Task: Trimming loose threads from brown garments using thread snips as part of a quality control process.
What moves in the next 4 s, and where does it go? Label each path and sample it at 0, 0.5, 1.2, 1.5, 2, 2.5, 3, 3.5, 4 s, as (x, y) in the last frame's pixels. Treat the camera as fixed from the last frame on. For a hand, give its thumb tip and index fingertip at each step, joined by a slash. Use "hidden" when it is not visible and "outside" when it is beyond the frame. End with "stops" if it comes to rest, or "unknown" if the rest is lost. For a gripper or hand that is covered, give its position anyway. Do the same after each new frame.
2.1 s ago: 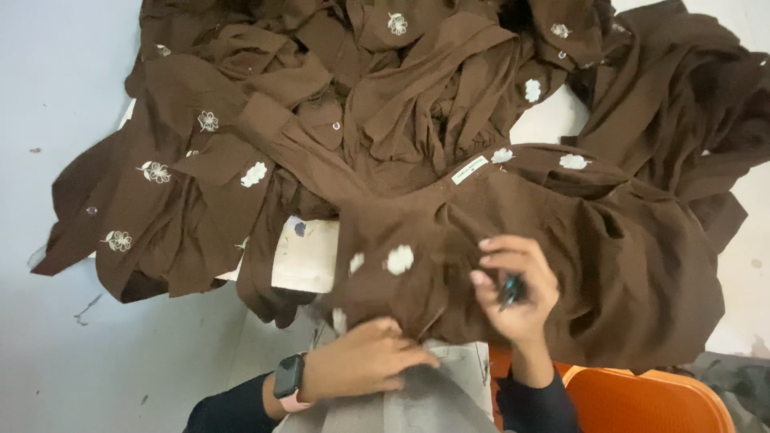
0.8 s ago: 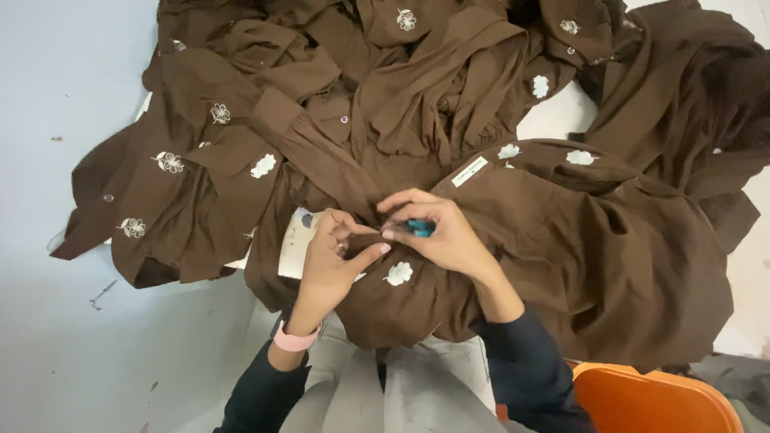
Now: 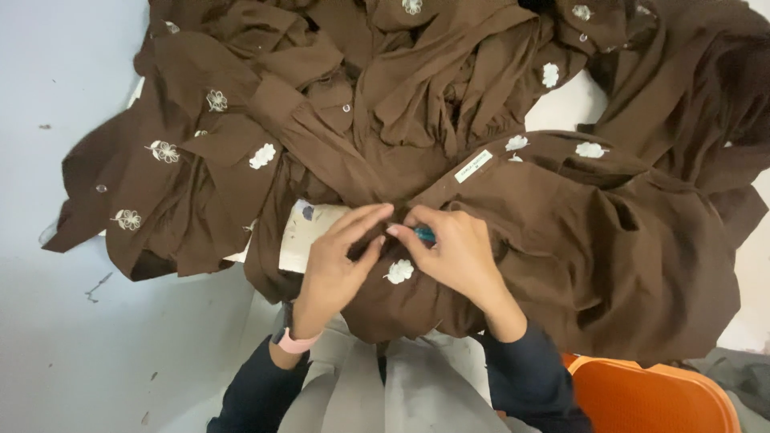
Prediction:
teal and black thread snips: (422, 235) (559, 256) (430, 233) (409, 250) (425, 254) (452, 274) (445, 274) (455, 272) (707, 154)
left hand: (382, 241)/(395, 208) (365, 231)/(347, 184) (364, 248)/(349, 198) (371, 253)/(356, 202) (378, 267)/(323, 196) (394, 272)/(402, 278) (394, 272)/(406, 283) (400, 273)/(409, 280) (353, 239)/(357, 231)
right hand: (398, 234)/(410, 235) (531, 233)/(527, 239) (406, 238)/(421, 211) (395, 251)/(399, 238) (395, 246)/(391, 245) (415, 268)/(415, 266) (427, 277)/(439, 264) (422, 276)/(436, 255) (694, 130)/(674, 134)

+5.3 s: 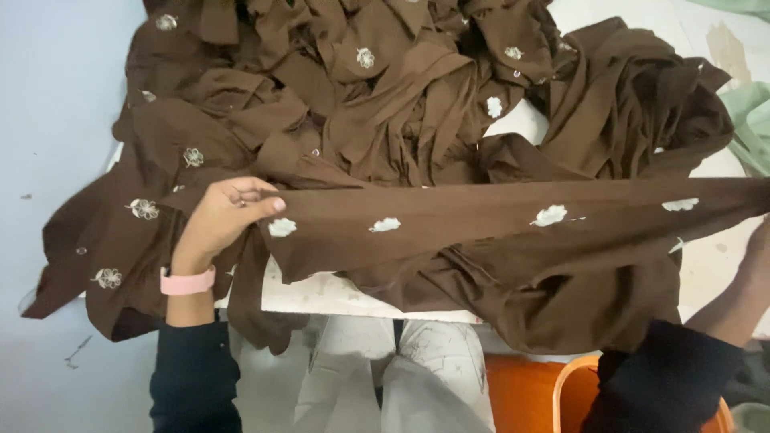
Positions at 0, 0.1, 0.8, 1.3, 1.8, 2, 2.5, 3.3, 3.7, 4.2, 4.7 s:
teal and black thread snips: (735, 222) (742, 225) (486, 248) (481, 290) (501, 281) (603, 267) (502, 285) (513, 276) (544, 298) (479, 285) (437, 278)
brown garment with white embroidered flowers: (517, 241) (519, 255) (543, 266) (543, 256) (548, 256) (532, 249) (545, 255) (543, 247) (533, 249) (546, 267) (544, 265)
left hand: (285, 204)/(283, 193) (302, 228)/(298, 211) (433, 263)/(416, 236) (447, 272)/(418, 258) (444, 277)/(420, 261) (436, 267)/(405, 252) (433, 275)/(412, 267) (425, 277)/(396, 261) (405, 273)/(374, 262) (421, 280)/(395, 263) (425, 284)/(404, 270)

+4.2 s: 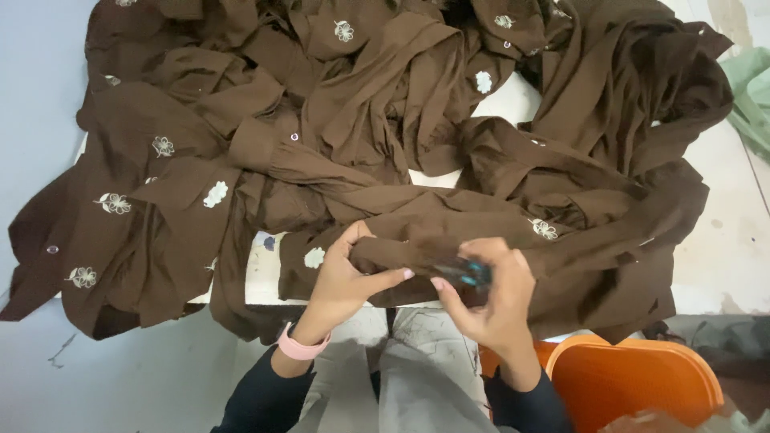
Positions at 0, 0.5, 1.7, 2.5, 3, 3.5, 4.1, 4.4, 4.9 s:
teal and black thread snips: (466, 274) (422, 269) (452, 261) (480, 313) (432, 265) (420, 271) (447, 275) (520, 250) (414, 247)
brown garment with white embroidered flowers: (535, 253) (534, 252) (531, 250) (529, 253) (536, 250) (534, 250) (522, 261) (505, 252) (529, 253)
left hand: (406, 270)/(379, 253) (410, 274)/(388, 261) (414, 295)/(395, 277) (411, 268)/(379, 268) (405, 270)/(389, 266) (407, 275)/(396, 267) (402, 298)/(390, 270) (332, 240)/(327, 230) (374, 248)/(372, 238)
right hand: (442, 273)/(459, 254) (427, 271)/(426, 266) (421, 289)/(421, 262) (440, 297)/(437, 303) (431, 270)/(435, 257) (430, 269)/(428, 266) (413, 268)/(414, 259) (484, 220)/(485, 224) (411, 254)/(411, 236)

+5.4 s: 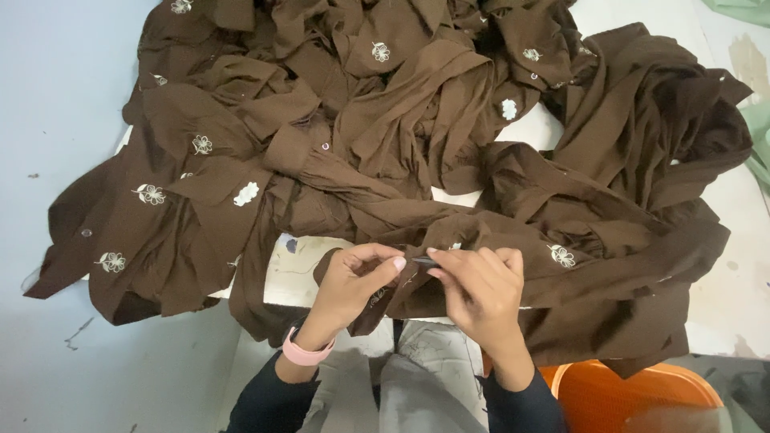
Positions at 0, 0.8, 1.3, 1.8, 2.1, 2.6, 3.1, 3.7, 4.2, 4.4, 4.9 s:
teal and black thread snips: (431, 262) (432, 268) (434, 267) (434, 262) (430, 261) (454, 288) (441, 311) (429, 296) (465, 298) (481, 285) (531, 288)
brown garment with white embroidered flowers: (547, 274) (546, 274) (545, 272) (542, 270) (540, 271) (536, 280) (522, 280) (540, 275) (551, 274) (559, 276) (599, 276)
left hand: (403, 262)/(408, 259) (405, 267)/(413, 265) (409, 268)/(417, 266) (413, 271)/(414, 265) (404, 267)/(408, 261) (409, 281)/(406, 274) (388, 296)/(381, 292) (381, 284)/(383, 291) (411, 297)/(412, 296) (431, 294)/(431, 284) (461, 276)/(472, 276)
right hand: (433, 263)/(429, 256) (426, 276)/(428, 260) (430, 269)/(431, 258) (432, 267)/(436, 255) (429, 266)/(432, 255) (412, 280)/(415, 276) (405, 309)/(407, 303) (414, 303)/(426, 285) (441, 302)/(453, 284) (458, 279)/(454, 275) (493, 269)/(506, 263)

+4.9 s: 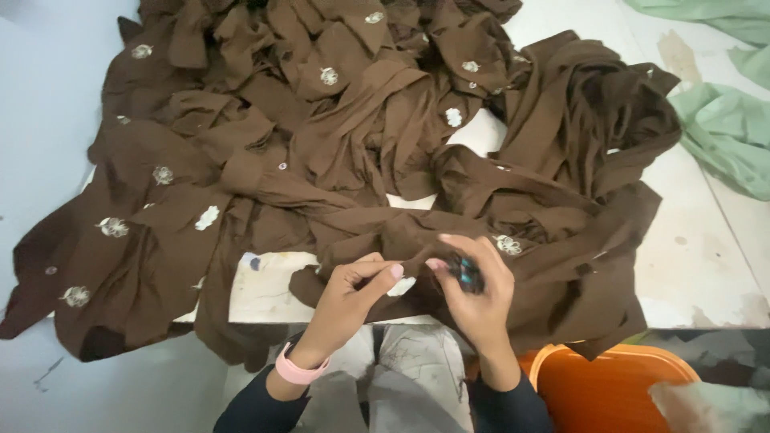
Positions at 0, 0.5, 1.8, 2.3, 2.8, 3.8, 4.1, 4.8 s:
teal and black thread snips: (467, 272) (535, 333) (508, 298) (493, 298) (464, 322) (499, 296) (519, 286) (420, 301)
brown garment with white embroidered flowers: (523, 253) (543, 261) (539, 269) (526, 258) (502, 255) (489, 249) (489, 249) (474, 261)
left hand: (400, 267)/(413, 267) (468, 279)/(459, 299) (479, 283)/(447, 303) (442, 287)/(438, 303) (413, 278)/(400, 305) (420, 307)/(420, 313) (405, 301)/(405, 307) (365, 287)/(372, 282)
right hand: (431, 259)/(441, 251) (510, 322)/(493, 322) (526, 289)/(512, 290) (475, 288)/(481, 280) (445, 307)/(440, 317) (468, 283)/(470, 296) (503, 275)/(505, 292) (396, 304)/(419, 289)

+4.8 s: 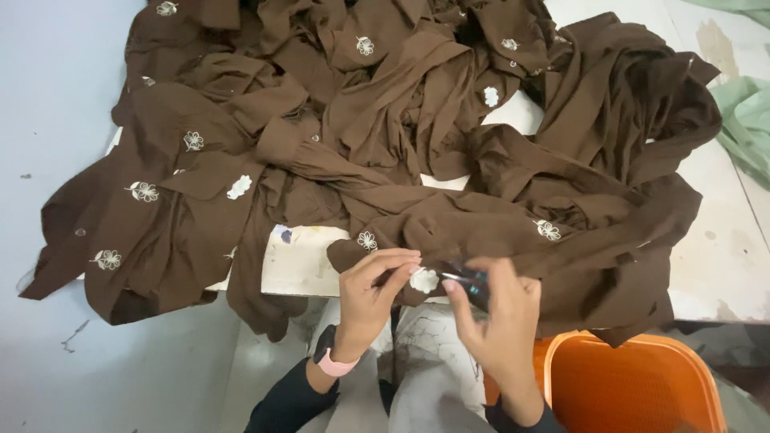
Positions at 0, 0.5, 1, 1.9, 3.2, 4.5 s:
teal and black thread snips: (467, 281) (447, 298) (479, 297) hidden (534, 256) (591, 213)
brown garment with white embroidered flowers: (529, 244) (534, 246) (533, 248) (536, 266) (468, 265) (424, 243)
left hand: (413, 265)/(419, 261) (423, 277)/(430, 275) (434, 289)/(438, 284) (354, 220)/(362, 213) (491, 248)/(502, 195) (381, 194)/(382, 160)
right hand: (444, 284)/(464, 270) (436, 287)/(449, 300) (447, 290)/(456, 276) outside/(686, 422) (493, 231)/(495, 244) (562, 191)/(587, 233)

